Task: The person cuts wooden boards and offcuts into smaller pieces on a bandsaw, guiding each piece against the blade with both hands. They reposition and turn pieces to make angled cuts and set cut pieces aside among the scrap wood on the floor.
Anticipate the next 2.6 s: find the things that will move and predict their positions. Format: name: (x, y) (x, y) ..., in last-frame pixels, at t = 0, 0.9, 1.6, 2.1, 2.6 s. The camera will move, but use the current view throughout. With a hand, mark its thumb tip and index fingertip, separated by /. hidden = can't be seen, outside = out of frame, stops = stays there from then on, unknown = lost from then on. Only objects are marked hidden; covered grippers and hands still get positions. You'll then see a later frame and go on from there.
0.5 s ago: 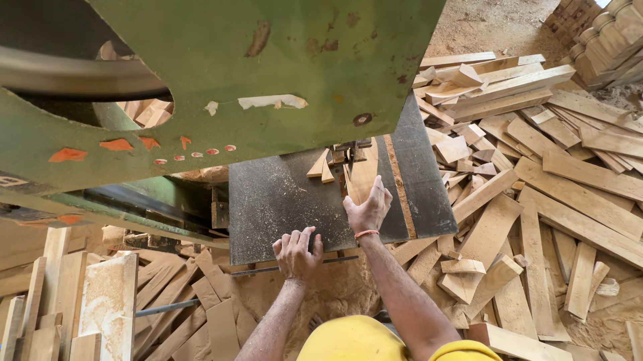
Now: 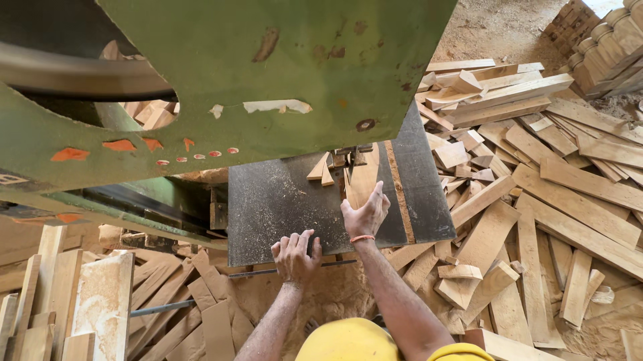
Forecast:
right hand: (345, 203)/(385, 182) (349, 230)/(359, 228) (349, 221)/(357, 224) (348, 215)/(355, 217) (344, 204)/(351, 207)

